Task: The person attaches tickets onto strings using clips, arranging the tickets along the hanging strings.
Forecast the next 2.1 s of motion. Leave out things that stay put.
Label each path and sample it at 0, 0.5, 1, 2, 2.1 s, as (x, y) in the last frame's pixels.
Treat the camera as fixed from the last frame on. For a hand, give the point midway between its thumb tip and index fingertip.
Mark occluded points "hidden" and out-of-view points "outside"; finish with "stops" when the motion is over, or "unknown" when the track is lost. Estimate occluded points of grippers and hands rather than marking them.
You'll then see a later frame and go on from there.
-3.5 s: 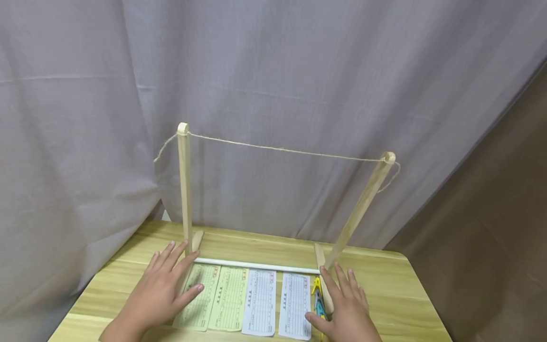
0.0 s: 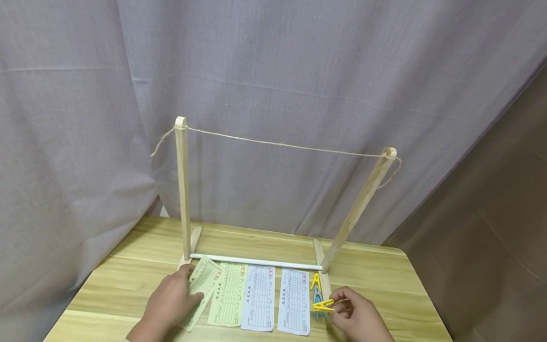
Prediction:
green paper ticket: (201, 290) (200, 290) (203, 281) (208, 224) (209, 220)
yellow clothes clip: (323, 306) (311, 304) (305, 285) (290, 228) (288, 224)
left hand: (208, 279) (204, 276) (210, 268) (208, 218) (210, 215)
right hand: (339, 305) (321, 300) (313, 279) (301, 226) (299, 221)

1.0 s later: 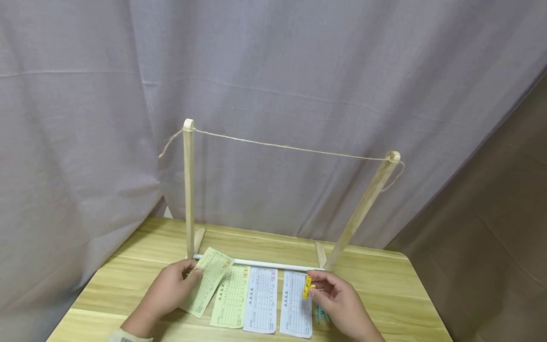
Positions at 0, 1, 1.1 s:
green paper ticket: (206, 281) (213, 224) (214, 220)
yellow clothes clip: (308, 287) (294, 229) (292, 225)
left hand: (213, 269) (213, 219) (214, 216)
right hand: (316, 281) (304, 227) (303, 223)

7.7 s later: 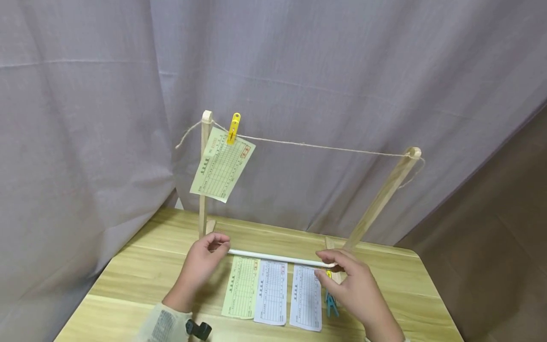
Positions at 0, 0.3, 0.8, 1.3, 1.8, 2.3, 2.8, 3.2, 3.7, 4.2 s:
left hand: (240, 241) (244, 254) (246, 263) (247, 270) (248, 276) (247, 274) (245, 270) (245, 273) stops
right hand: (325, 261) (326, 275) (340, 294) (342, 311) (342, 315) (341, 315) (343, 316) (345, 316) (349, 308) (350, 290)

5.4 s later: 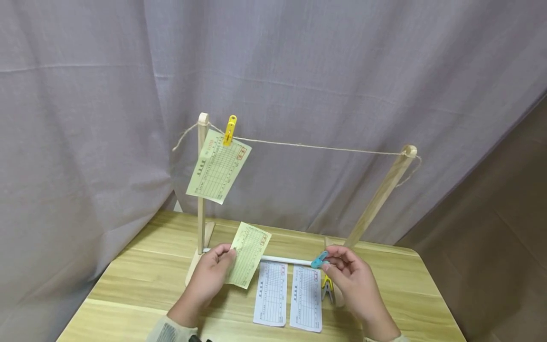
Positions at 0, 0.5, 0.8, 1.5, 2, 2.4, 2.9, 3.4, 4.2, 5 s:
green paper ticket: (248, 256) (252, 236) (256, 226) (264, 207) (271, 197) (273, 190) (277, 187) (278, 185) stops
blue clothes clip: (320, 259) (323, 238) (327, 219) (316, 186) (304, 158) (303, 141) (294, 134) (287, 135) (281, 143) (278, 142)
left hand: (248, 249) (253, 231) (257, 223) (263, 205) (268, 196) (271, 188) (274, 185) (276, 183) (274, 181) (274, 179)
right hand: (333, 256) (335, 236) (341, 217) (331, 181) (317, 151) (315, 132) (303, 123) (297, 124) (292, 133) (287, 133)

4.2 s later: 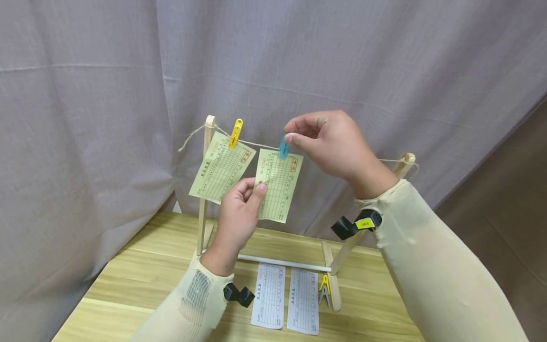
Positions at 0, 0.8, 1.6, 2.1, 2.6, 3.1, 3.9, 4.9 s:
left hand: (276, 183) (277, 181) (278, 183) (278, 187) (277, 196) (274, 209) (279, 257) (282, 284)
right hand: (296, 137) (292, 137) (295, 139) (312, 140) (335, 168) (338, 207) (340, 266) (346, 304)

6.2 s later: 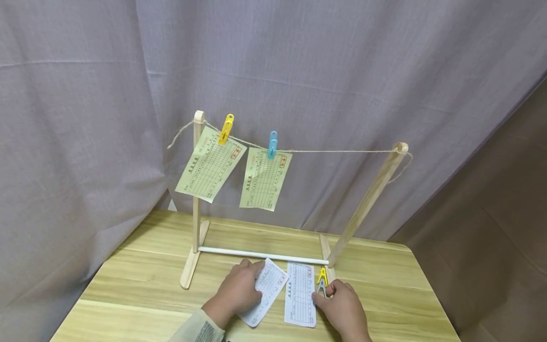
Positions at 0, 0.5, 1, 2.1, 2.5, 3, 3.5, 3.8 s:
white paper ticket: (265, 292) (265, 292) (264, 297) (267, 283) (276, 264) (287, 253) (290, 236) (290, 227)
gray clothes clip: (322, 288) (324, 289) (327, 283) (321, 278) (327, 266) (339, 246) (345, 224) (343, 215)
left hand: (271, 276) (269, 280) (271, 280) (275, 265) (281, 253) (289, 239) (289, 223) (289, 212)
right hand: (329, 294) (331, 296) (338, 286) (334, 274) (339, 264) (350, 240) (356, 217) (355, 209)

